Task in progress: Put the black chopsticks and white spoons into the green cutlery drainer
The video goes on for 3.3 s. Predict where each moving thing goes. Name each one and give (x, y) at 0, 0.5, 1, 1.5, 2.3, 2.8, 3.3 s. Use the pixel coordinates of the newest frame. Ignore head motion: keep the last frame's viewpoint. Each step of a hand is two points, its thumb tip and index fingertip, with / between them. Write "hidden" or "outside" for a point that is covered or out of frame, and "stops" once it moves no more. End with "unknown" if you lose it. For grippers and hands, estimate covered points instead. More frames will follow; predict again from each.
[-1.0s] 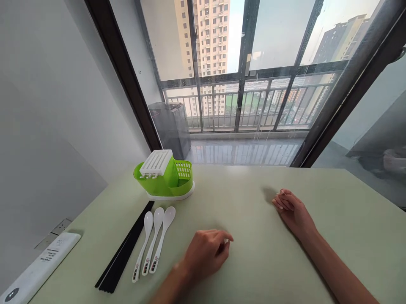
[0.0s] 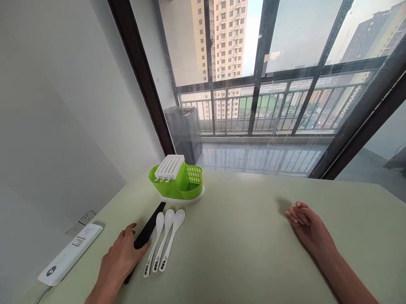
bundle of black chopsticks: (143, 239) (141, 241) (137, 242) (134, 241) (126, 243) (175, 264) (217, 268)
left hand: (145, 239)/(135, 227) (139, 246)/(135, 239) (132, 247)/(133, 240) (129, 246)/(130, 240) (126, 247)/(121, 247) (173, 278)/(171, 273) (207, 283)/(208, 277)

